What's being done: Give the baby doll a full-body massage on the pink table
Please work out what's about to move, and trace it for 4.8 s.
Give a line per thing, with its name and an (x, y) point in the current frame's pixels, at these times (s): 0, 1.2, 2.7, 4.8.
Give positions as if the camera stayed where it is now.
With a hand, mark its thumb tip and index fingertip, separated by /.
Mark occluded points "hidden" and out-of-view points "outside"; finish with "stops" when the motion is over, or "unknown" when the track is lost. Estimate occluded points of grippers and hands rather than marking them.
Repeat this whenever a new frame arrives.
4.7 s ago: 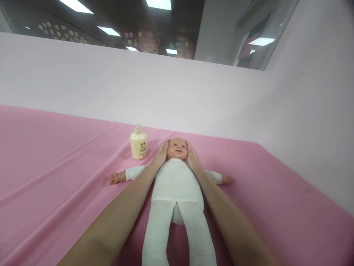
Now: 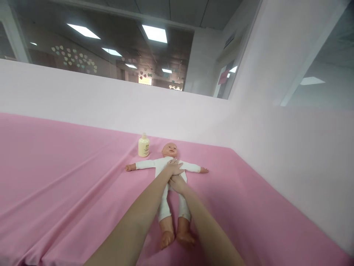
left hand: (185, 171)/(184, 164) (173, 175)/(175, 166) (169, 178)/(166, 169) unknown
right hand: (167, 177)/(163, 176) (168, 168)/(168, 161) (171, 178)/(175, 168) (199, 164)/(207, 161)

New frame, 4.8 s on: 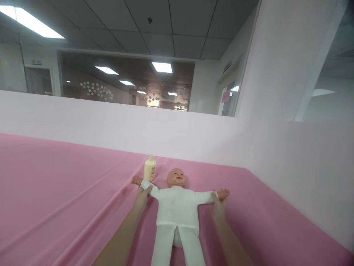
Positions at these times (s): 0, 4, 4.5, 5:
right hand: (212, 192)/(221, 188) (210, 194)/(217, 188) (201, 194)/(205, 185) (196, 198)/(194, 190)

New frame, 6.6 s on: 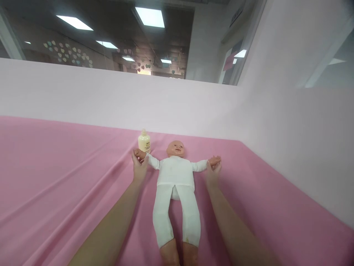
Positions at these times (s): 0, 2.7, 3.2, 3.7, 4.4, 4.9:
left hand: (149, 156)/(137, 148) (162, 167)/(166, 158) (154, 162)/(153, 158) (160, 163)/(158, 154) (158, 159)/(153, 155) (159, 163)/(160, 155)
right hand: (207, 162)/(216, 156) (191, 169)/(188, 161) (201, 165)/(202, 156) (194, 165)/(197, 158) (198, 162)/(200, 161) (192, 166)/(193, 158)

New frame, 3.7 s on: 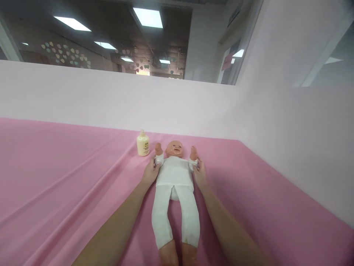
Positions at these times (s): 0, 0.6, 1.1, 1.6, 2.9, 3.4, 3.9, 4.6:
right hand: (193, 164)/(196, 158) (197, 162)/(199, 160) (191, 166)/(192, 158) (191, 166)/(192, 158) (193, 166)/(194, 159) (193, 166)/(193, 162) (193, 169)/(195, 169) (193, 166)/(193, 159)

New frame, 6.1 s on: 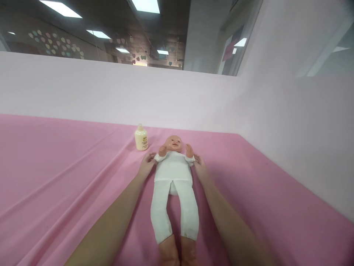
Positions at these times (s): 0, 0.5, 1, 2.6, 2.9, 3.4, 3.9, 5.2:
left hand: (156, 159)/(156, 154) (154, 161)/(157, 159) (155, 159)/(157, 153) (160, 158)/(156, 155) (158, 160)/(160, 160) (159, 160)/(160, 153) (162, 159)/(158, 151) (159, 159)/(156, 150)

